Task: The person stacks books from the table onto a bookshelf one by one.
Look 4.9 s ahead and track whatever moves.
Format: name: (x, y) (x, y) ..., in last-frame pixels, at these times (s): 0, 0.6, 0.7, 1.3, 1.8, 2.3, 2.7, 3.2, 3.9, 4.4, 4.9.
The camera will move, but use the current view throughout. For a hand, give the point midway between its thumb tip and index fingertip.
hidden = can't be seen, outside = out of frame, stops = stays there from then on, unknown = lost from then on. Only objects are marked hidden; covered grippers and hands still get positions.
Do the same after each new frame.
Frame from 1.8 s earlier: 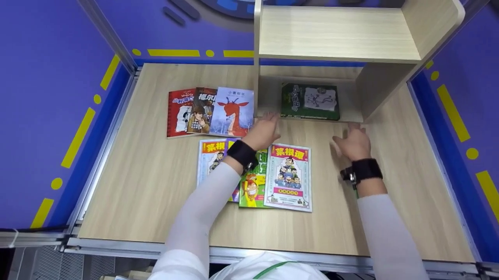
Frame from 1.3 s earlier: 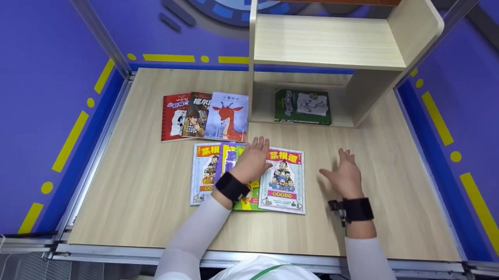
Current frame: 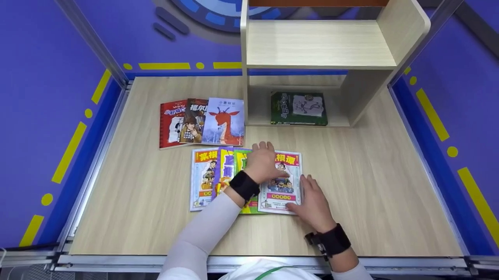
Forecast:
white cartoon book with pink title banner: (280, 183) (280, 183) (280, 183) (280, 182) (274, 180) (271, 179) (273, 180) (276, 180) (281, 181) (280, 188) (278, 193)
left hand: (282, 162) (273, 173) (274, 176) (267, 177) (261, 176) (262, 179) (264, 181) (264, 179) (262, 161) (267, 160) (278, 162)
right hand: (298, 192) (305, 182) (304, 181) (306, 175) (304, 174) (291, 174) (289, 168) (292, 166) (296, 166) (291, 171) (286, 171)

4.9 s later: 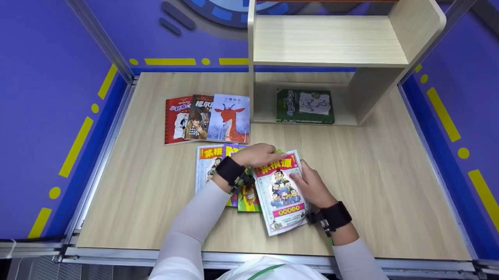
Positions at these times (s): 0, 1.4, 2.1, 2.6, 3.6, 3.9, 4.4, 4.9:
white cartoon book with pink title banner: (282, 191) (283, 162) (293, 157) (297, 159) (301, 149) (301, 140) (305, 128) (308, 118)
left hand: (284, 161) (275, 141) (266, 150) (271, 155) (278, 160) (279, 150) (283, 138) (285, 132)
right hand: (291, 170) (334, 158) (326, 161) (326, 163) (327, 161) (327, 156) (333, 140) (334, 130)

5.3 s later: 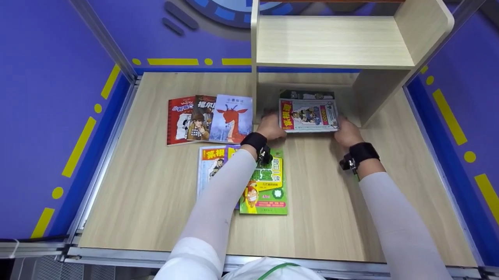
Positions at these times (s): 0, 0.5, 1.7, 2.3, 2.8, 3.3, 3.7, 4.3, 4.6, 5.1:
white cartoon book with pink title banner: (309, 115) (309, 112) (309, 106) stops
left hand: (286, 131) (286, 123) (284, 123) (283, 125) (283, 124) (283, 126) (284, 131) (278, 150) (280, 164) (272, 165)
right hand: (337, 126) (332, 127) (339, 123) (338, 124) (337, 124) (337, 124) (342, 126) (344, 151) (333, 157) (309, 167)

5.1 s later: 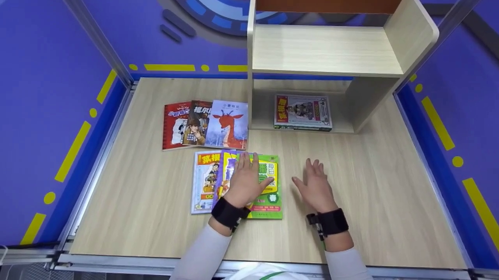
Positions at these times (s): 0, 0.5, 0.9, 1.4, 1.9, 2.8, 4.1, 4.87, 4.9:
bright green and yellow book: (260, 186) (260, 186) (259, 186) (259, 186) (260, 182) (258, 169) (279, 169) (285, 173) (284, 173)
left hand: (267, 169) (257, 170) (251, 174) (251, 180) (249, 170) (247, 161) (267, 173) (257, 158) (257, 158)
right hand: (304, 171) (285, 179) (281, 181) (280, 180) (286, 178) (296, 174) (306, 171) (311, 169) (311, 169)

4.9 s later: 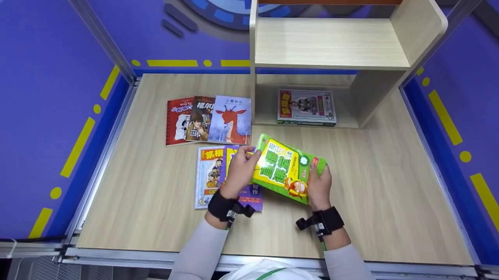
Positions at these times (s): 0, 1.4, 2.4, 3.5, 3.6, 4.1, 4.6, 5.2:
bright green and yellow book: (288, 169) (281, 168) (289, 165) (293, 158) (294, 156) (302, 138) (307, 124) (308, 117)
left hand: (261, 153) (256, 158) (260, 174) (267, 172) (268, 171) (275, 152) (285, 139) (285, 134)
right hand: (314, 165) (313, 164) (317, 175) (322, 175) (323, 174) (328, 155) (330, 140) (329, 131)

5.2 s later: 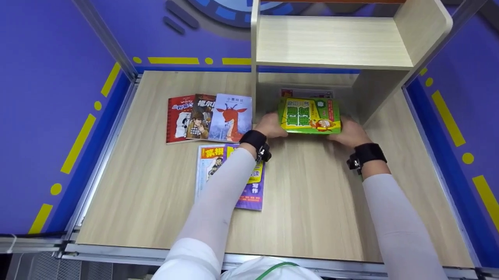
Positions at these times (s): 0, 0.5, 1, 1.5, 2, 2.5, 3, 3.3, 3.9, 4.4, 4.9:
bright green and yellow book: (310, 116) (309, 116) (309, 116) (309, 113) (309, 111) (308, 107) stops
left hand: (286, 133) (285, 129) (284, 124) (285, 123) (285, 121) (284, 120) (281, 122) (279, 123) (278, 123) (278, 124) (282, 120)
right hand: (330, 131) (331, 130) (335, 127) (334, 126) (336, 124) (337, 123) (339, 123) (339, 123) (339, 125) (340, 127) (338, 122)

